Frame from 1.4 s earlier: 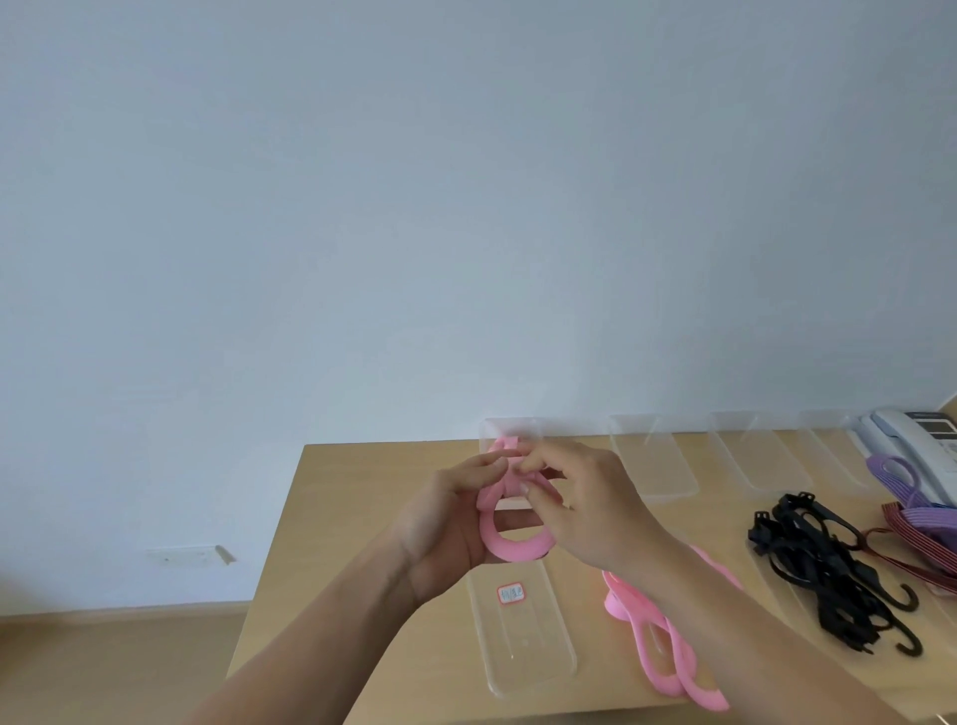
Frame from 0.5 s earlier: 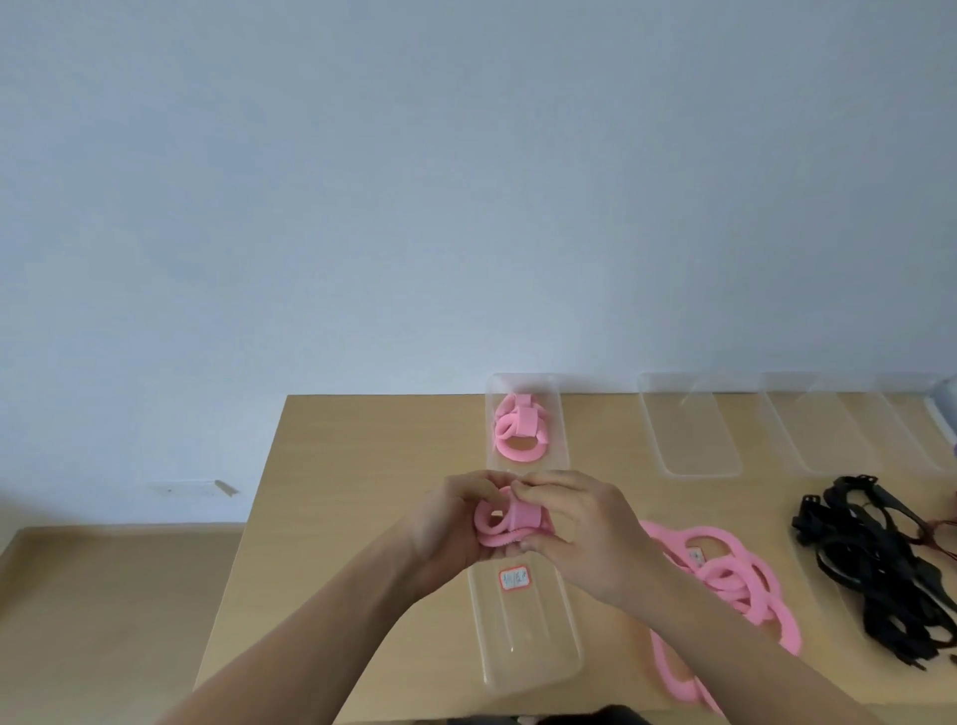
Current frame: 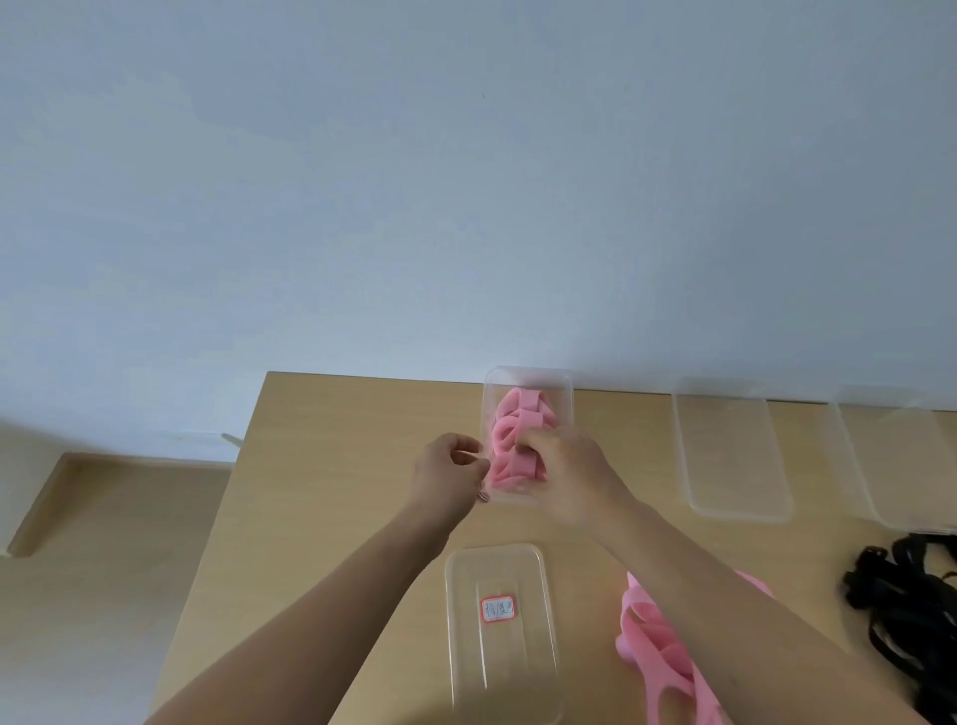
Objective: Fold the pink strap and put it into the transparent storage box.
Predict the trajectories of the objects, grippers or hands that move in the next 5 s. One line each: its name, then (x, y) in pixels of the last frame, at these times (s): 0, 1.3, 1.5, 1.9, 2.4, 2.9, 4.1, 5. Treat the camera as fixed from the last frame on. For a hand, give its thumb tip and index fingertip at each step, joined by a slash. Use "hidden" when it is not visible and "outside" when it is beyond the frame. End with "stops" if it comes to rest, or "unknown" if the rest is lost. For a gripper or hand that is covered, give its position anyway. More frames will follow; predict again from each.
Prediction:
pink strap with loop handles: (658, 646) (658, 646) (658, 646) (747, 709) (893, 709) outside outside (854, 699)
left hand: (478, 465)/(480, 454) (601, 720)/(613, 690) outside/(645, 715) outside/(753, 704) outside outside outside outside/(942, 642)
right hand: (508, 488)/(512, 460) outside outside outside outside outside outside outside

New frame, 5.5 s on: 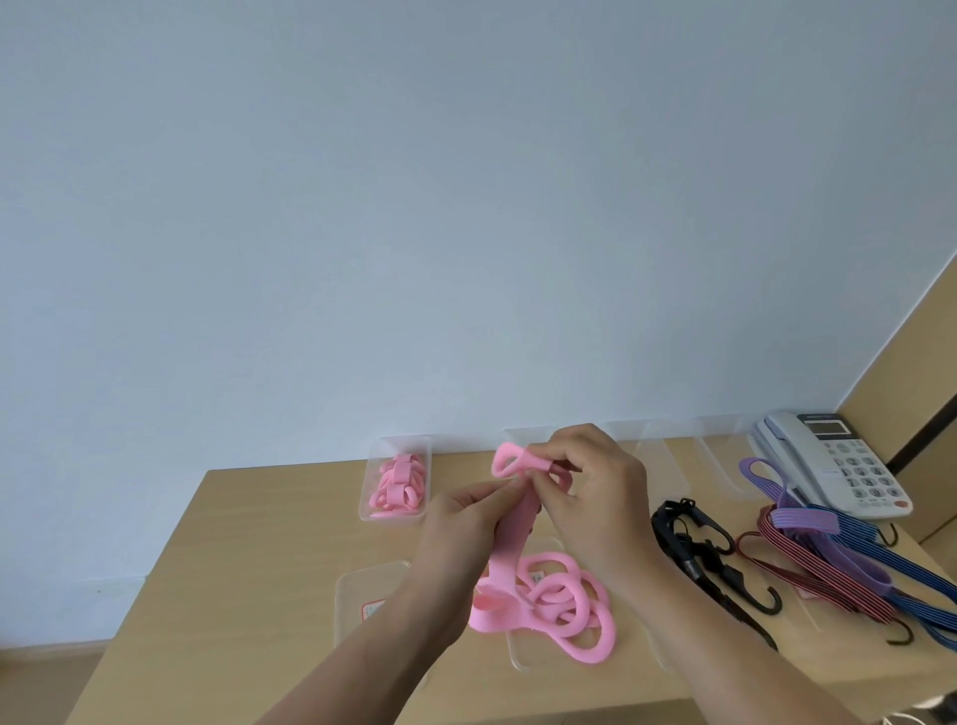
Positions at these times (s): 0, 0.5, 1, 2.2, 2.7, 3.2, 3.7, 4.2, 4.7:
pink strap with loop handles: (516, 511) (510, 526) (514, 528) (495, 535) (505, 537) (498, 536) (513, 528) (513, 530) (502, 543)
left hand: (524, 479)/(541, 497) (527, 481)/(536, 493) (518, 500)/(536, 514) (518, 506)/(523, 498) (515, 507)/(524, 527) (508, 492)/(518, 514) (506, 488)/(534, 512) (524, 497)/(535, 525) (515, 524)/(507, 492)
right hand: (546, 472)/(536, 460) (540, 489)/(529, 486) (529, 496)/(523, 488) (517, 490)/(503, 478) (529, 490)/(526, 473) (524, 501)/(518, 496) (519, 485)/(517, 487) (518, 505)/(519, 491) (514, 518)/(506, 487)

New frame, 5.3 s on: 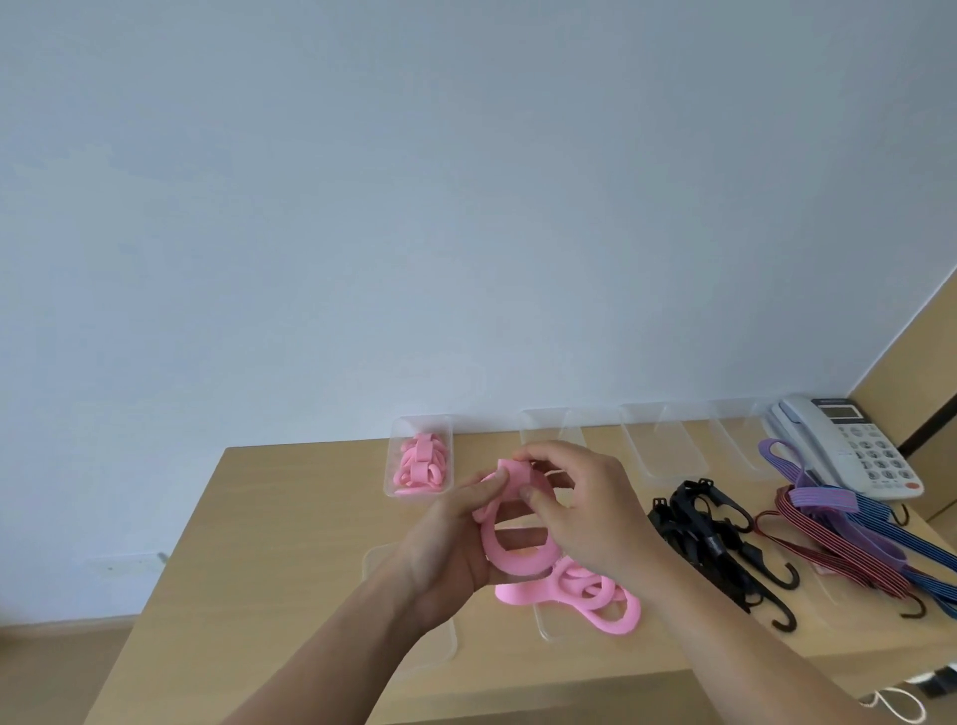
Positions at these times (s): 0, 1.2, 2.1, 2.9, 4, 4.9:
pink strap with loop handles: (513, 505) (544, 465) (532, 431) (545, 436) stops
pink strap with loop handles: (568, 589) (568, 589) (568, 589) (568, 589) (584, 459) (654, 383)
left hand: (519, 471)/(544, 483) (515, 440)/(527, 463) (521, 460)/(521, 460) (521, 499)/(517, 488) (596, 443)/(596, 462) (665, 339)/(690, 340)
right hand: (527, 488)/(510, 461) (554, 478)/(550, 459) (550, 439)/(543, 431) (580, 530)/(587, 521) (656, 381)/(648, 367) (681, 345)/(668, 311)

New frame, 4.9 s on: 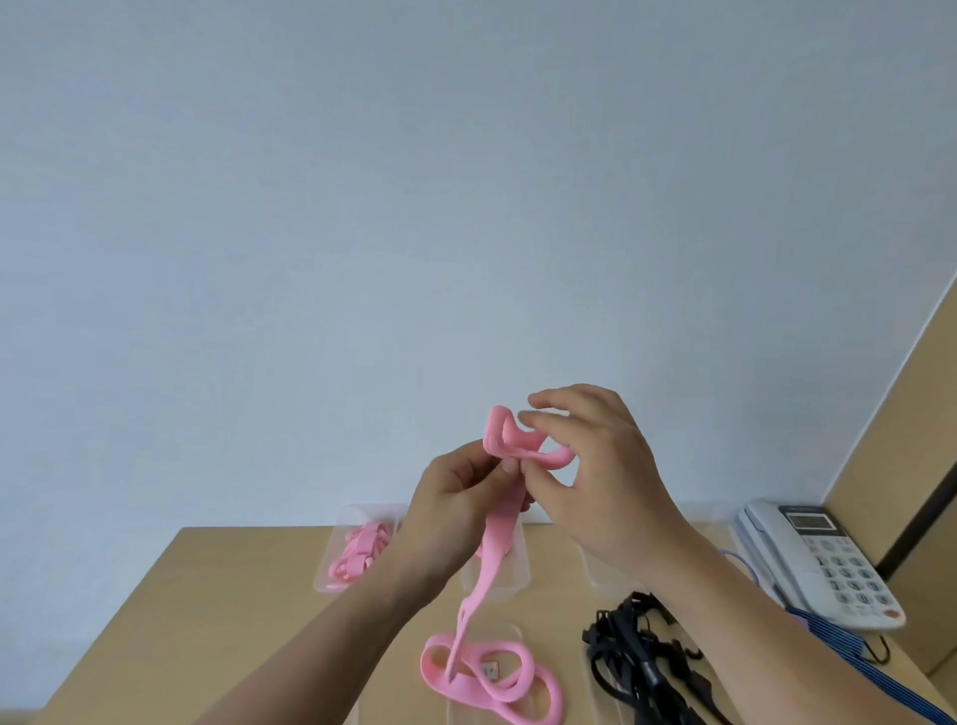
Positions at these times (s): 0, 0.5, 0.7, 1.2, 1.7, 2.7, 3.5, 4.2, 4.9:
pink strap with loop handles: (504, 493) (527, 520) (532, 542) (524, 564) (505, 551) (502, 562) (494, 575) (498, 585) (500, 583)
left hand: (511, 451)/(542, 453) (507, 502)/(533, 496) (487, 485)/(534, 511) (526, 519)/(538, 519) (505, 524)/(521, 506) (503, 538)/(522, 553) (508, 523)/(522, 545) (509, 548)/(533, 537) (505, 551)/(523, 543)
right hand: (534, 457)/(522, 424) (551, 469)/(547, 474) (565, 489)/(554, 501) (544, 512)/(526, 514) (528, 494)/(516, 475) (531, 510)/(519, 498) (531, 520)/(511, 506) (519, 543)/(510, 530) (542, 535)/(536, 503)

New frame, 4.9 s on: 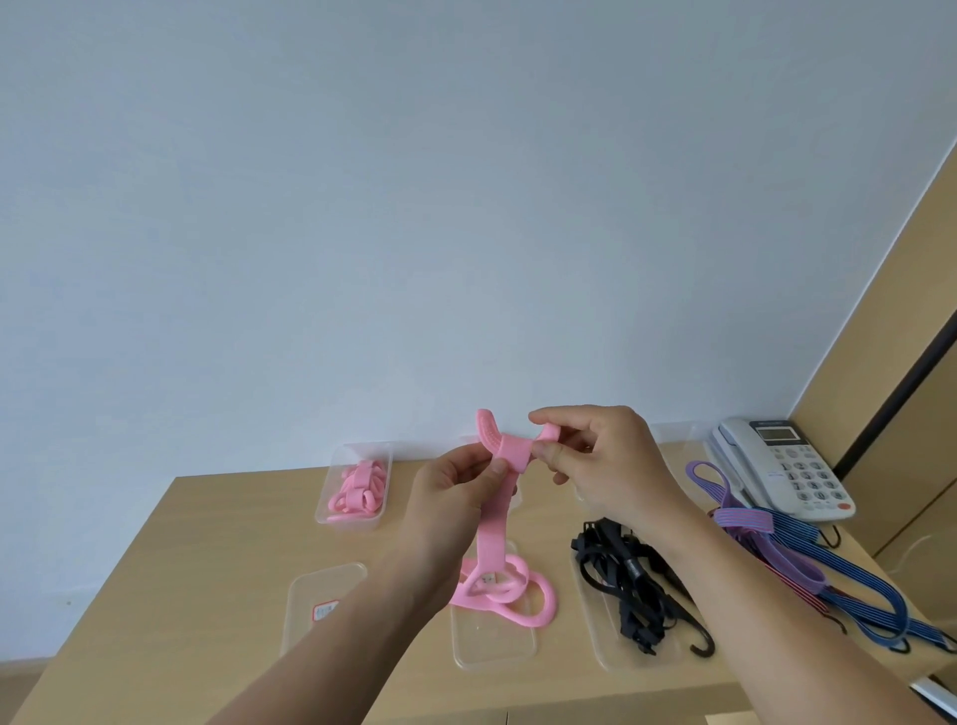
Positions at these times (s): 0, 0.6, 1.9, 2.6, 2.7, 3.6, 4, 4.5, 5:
pink strap with loop handles: (498, 490) (505, 493) (501, 499) (508, 500) (511, 500) (503, 507) (499, 505) (489, 520) (481, 530)
left hand: (501, 462)/(518, 453) (507, 452)/(526, 481) (519, 461)/(490, 441) (512, 474)/(525, 488) (512, 472)/(528, 490) (501, 498)/(525, 480) (506, 492)/(517, 506) (492, 497)/(508, 504) (483, 505)/(502, 525)
right hand: (536, 445)/(529, 416) (522, 454)/(514, 458) (516, 457)/(507, 450) (532, 460)/(532, 442) (532, 463)/(527, 445) (511, 486)/(505, 477) (512, 482)/(506, 460) (499, 510)/(498, 482) (494, 501)/(478, 485)

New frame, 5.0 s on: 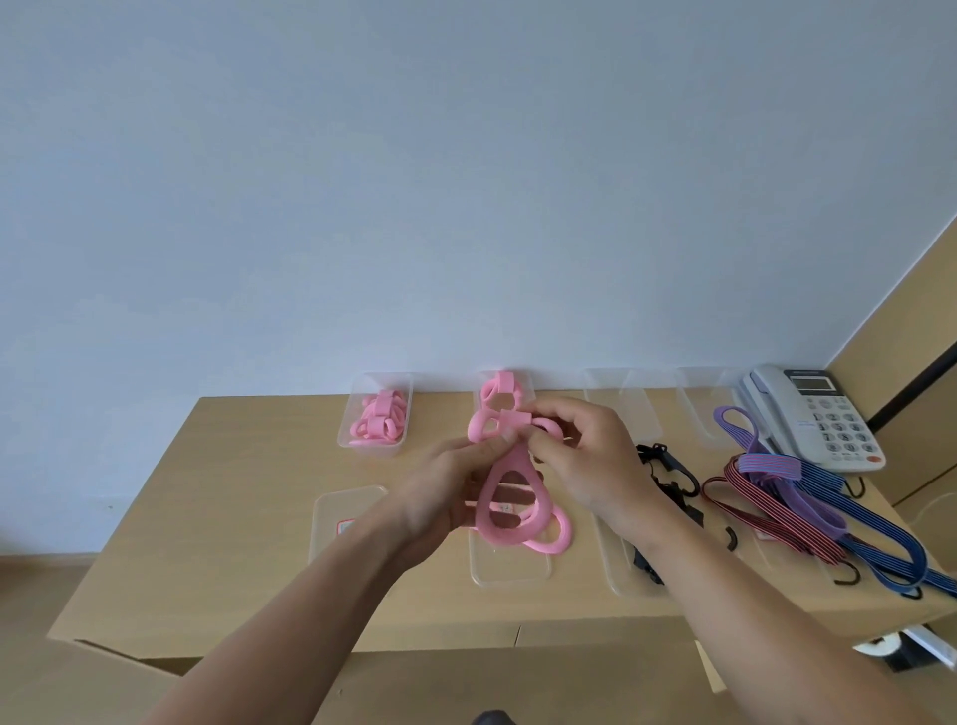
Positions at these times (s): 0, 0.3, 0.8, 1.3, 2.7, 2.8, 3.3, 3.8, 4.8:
pink strap with loop handles: (501, 389) (501, 389) (501, 389) (501, 389) (498, 379) (498, 380) (495, 387) (497, 382) (534, 369)
pink strap with loop handles: (511, 457) (496, 462) (436, 474) (434, 473) (498, 402) (498, 402) (498, 402) (498, 402) (507, 407)
left hand: (516, 433)/(531, 455) (488, 412)/(522, 445) (444, 465)/(473, 455) (443, 481)/(461, 462) (481, 425)/(478, 421) (481, 423)/(479, 419) (482, 424)/(478, 421) (481, 422)/(478, 421) (490, 391)/(499, 391)
right hand: (526, 430)/(509, 414) (509, 440)/(496, 416) (451, 454)/(439, 434) (441, 503)/(440, 455) (512, 387)/(504, 378) (512, 388)/(503, 379) (516, 404)/(505, 386) (512, 388)/(496, 375) (550, 381)/(544, 357)

